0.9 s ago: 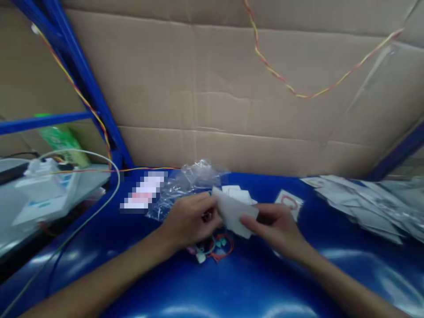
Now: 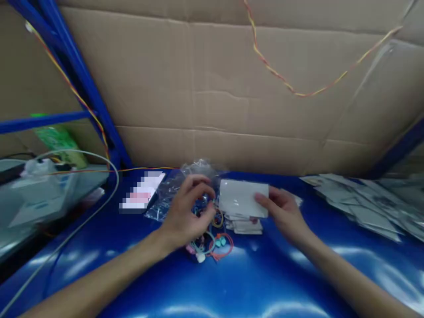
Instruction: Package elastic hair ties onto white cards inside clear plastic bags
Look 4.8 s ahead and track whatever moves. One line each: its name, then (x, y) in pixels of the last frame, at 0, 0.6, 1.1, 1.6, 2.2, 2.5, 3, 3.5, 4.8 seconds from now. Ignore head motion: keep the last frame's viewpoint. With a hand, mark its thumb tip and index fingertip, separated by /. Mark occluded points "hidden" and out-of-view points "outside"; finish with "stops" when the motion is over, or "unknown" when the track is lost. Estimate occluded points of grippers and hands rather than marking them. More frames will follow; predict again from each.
clear plastic bag: (242, 198) (243, 197) (239, 201) (236, 203) (240, 197) (237, 203) (265, 179) (256, 182) (261, 166)
white card: (244, 198) (245, 197) (242, 201) (240, 203) (240, 197) (235, 203) (219, 179) (205, 169) (240, 205)
left hand: (209, 200)/(214, 201) (215, 198)/(220, 198) (216, 201)/(220, 199) (216, 211)/(229, 199) (216, 206)/(227, 205) (218, 208)/(226, 209) (206, 180)/(210, 184) (197, 174)/(194, 175) (237, 217)/(236, 218)
right hand: (254, 195)/(247, 194) (255, 196)/(253, 205) (253, 206)/(245, 202) (259, 210)/(247, 207) (258, 193)/(254, 191) (254, 199)/(250, 191) (277, 175)/(278, 178) (270, 180)/(274, 177) (282, 171)/(281, 171)

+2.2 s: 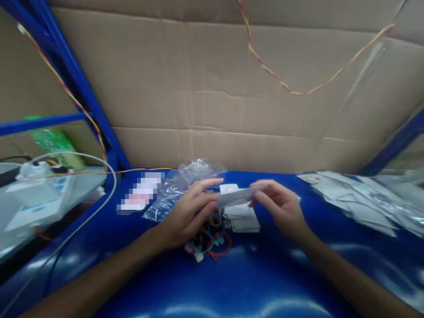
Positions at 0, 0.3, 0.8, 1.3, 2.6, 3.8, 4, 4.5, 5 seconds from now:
clear plastic bag: (237, 196) (234, 202) (262, 178) (253, 180) (258, 165) hidden hidden hidden hidden
white card: (237, 196) (232, 202) (216, 178) (202, 169) (237, 204) (235, 208) stops
clear plastic bag: (291, 196) (291, 196) (291, 196) (291, 196) (291, 196) (291, 196) (291, 196) (275, 187) (196, 204)
white card: (291, 196) (291, 196) (291, 196) (291, 196) (291, 196) (291, 196) (291, 196) (275, 187) (196, 204)
red hair tie: (285, 200) (285, 200) (285, 200) (285, 200) (285, 200) (285, 200) (285, 200) (280, 184) (218, 204)
left hand: (212, 206)/(224, 204) (215, 207)/(223, 208) (203, 179)/(207, 183) (194, 173)/(191, 175) (235, 216)/(234, 217) (197, 226)/(208, 224) (198, 229)/(205, 226) (212, 219)/(212, 215) (215, 197)/(217, 198)
right hand: (254, 192)/(251, 189) (250, 197)/(247, 190) (274, 174)/(274, 177) (267, 179)/(271, 175) (278, 170)/(278, 169) (249, 172)/(245, 173) (278, 197)/(278, 185) (271, 196)/(272, 171) (226, 201)/(234, 192)

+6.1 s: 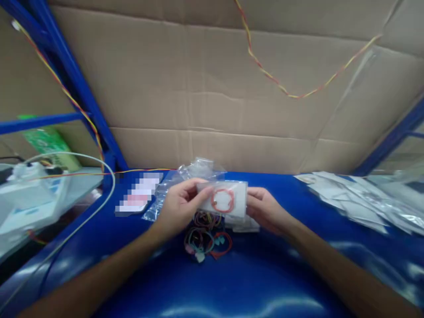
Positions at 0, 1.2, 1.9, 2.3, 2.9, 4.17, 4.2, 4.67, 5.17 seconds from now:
clear plastic bag: (223, 198) (220, 192) (220, 193) (201, 174) (188, 162) (226, 187) (226, 187) (241, 168) (201, 169)
white card: (223, 198) (217, 192) (219, 193) (240, 177) (235, 191) (251, 216) stops
red hair tie: (224, 201) (218, 196) (220, 198) (230, 179) (229, 222) stops
left hand: (214, 190)/(213, 190) (209, 186)/(208, 185) (203, 180)/(199, 199) (186, 164)/(193, 170) (167, 156)/(176, 164) (200, 177)/(208, 182) (200, 177)/(210, 182) (225, 220)/(225, 218) (219, 212)/(217, 217)
right hand: (236, 197)/(227, 197) (239, 195)/(242, 189) (236, 198)/(240, 203) (252, 177)/(250, 176) (247, 182)/(244, 181) (241, 193)/(243, 191) (243, 189)/(245, 188) (254, 168)/(252, 165) (194, 172)/(195, 169)

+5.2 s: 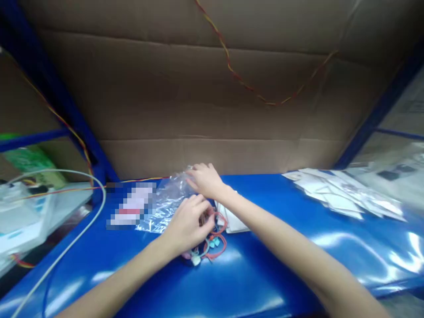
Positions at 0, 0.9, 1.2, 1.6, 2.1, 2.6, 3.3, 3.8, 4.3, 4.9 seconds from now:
clear plastic bag: (296, 177) (296, 175) (303, 166) (220, 197) (197, 202) (214, 214) (217, 216) (218, 216) (220, 220) (214, 209)
white card: (296, 177) (296, 175) (303, 166) (220, 197) (197, 202) (214, 214) (217, 216) (218, 216) (220, 220) (214, 209)
yellow hair tie: hidden hidden hidden (227, 200) (217, 202) (227, 212) (232, 213) (234, 213) (234, 214) (225, 206)
left hand: (212, 215)/(210, 220) (200, 212)/(202, 214) (201, 210)/(202, 212) (202, 188)/(210, 191) (208, 197)/(201, 195) (218, 220)/(211, 208) (224, 222)/(217, 215) (224, 218)/(223, 212) (224, 216)/(218, 221) (216, 204)/(209, 209)
right hand: (186, 179)/(186, 176) (296, 178)/(296, 178) (304, 166)/(302, 170) (233, 205)/(224, 199) (235, 202)/(219, 193) (227, 220)/(228, 209) (228, 222)/(222, 209) (225, 216)/(229, 211) (226, 223)/(243, 217) (230, 204)/(223, 205)

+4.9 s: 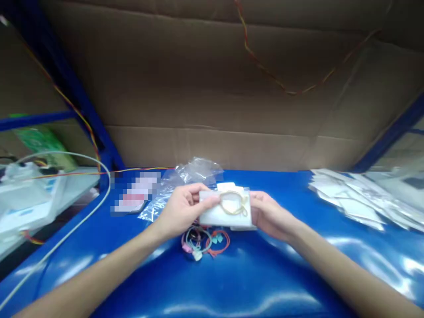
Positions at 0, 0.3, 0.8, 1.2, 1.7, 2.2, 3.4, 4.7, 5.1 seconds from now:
clear plastic bag: (225, 208) (227, 210) (223, 213) (227, 212) (231, 214) (213, 197) (210, 183) (196, 166) (202, 172)
white card: (225, 208) (227, 210) (223, 213) (227, 212) (231, 214) (211, 197) (240, 184) (240, 211) (240, 211)
yellow hair tie: (232, 202) (233, 204) (230, 206) (234, 204) (240, 209) (219, 192) (251, 186) (226, 194) hidden
left hand: (223, 199)/(215, 203) (224, 199)/(217, 201) (224, 199)/(222, 205) (225, 200)/(226, 204) (228, 204)/(228, 213) (210, 190)/(211, 190) (205, 180)/(203, 180) (186, 162)/(185, 166) (200, 177)/(196, 176)
right hand: (237, 200)/(229, 201) (237, 207)/(229, 211) (232, 210)/(223, 210) (236, 206)/(222, 211) (239, 193)/(228, 202) (255, 177)/(250, 193) (254, 183)/(258, 184) (227, 183)/(221, 187) (225, 181)/(211, 171)

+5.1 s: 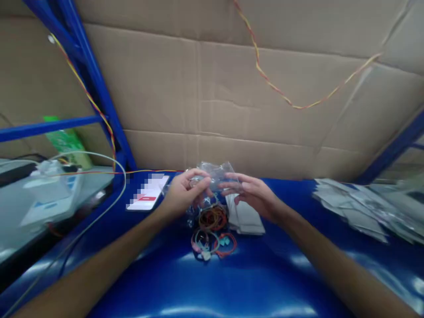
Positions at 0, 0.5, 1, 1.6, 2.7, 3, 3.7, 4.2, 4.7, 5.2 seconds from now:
clear plastic bag: (216, 177) (228, 190) (229, 236) (253, 187) (229, 187) (229, 187) (231, 196) (240, 194) (238, 210) (238, 211)
left hand: (214, 181)/(209, 180) (220, 190)/(215, 192) (194, 164)/(208, 186) (227, 192)/(224, 187) (223, 205)/(221, 180) (227, 232)/(222, 190) (228, 213)/(225, 189) (233, 214)/(226, 204) (236, 217)/(238, 206) (236, 219)/(233, 211)
right hand: (238, 186)/(223, 176) (242, 197)/(246, 194) (244, 199)/(245, 208) (261, 175)/(261, 183) (238, 200)/(232, 180) (236, 236)/(236, 191) (242, 205)/(235, 190) (260, 195)/(252, 188) (247, 205)/(238, 201) (251, 194)/(243, 190)

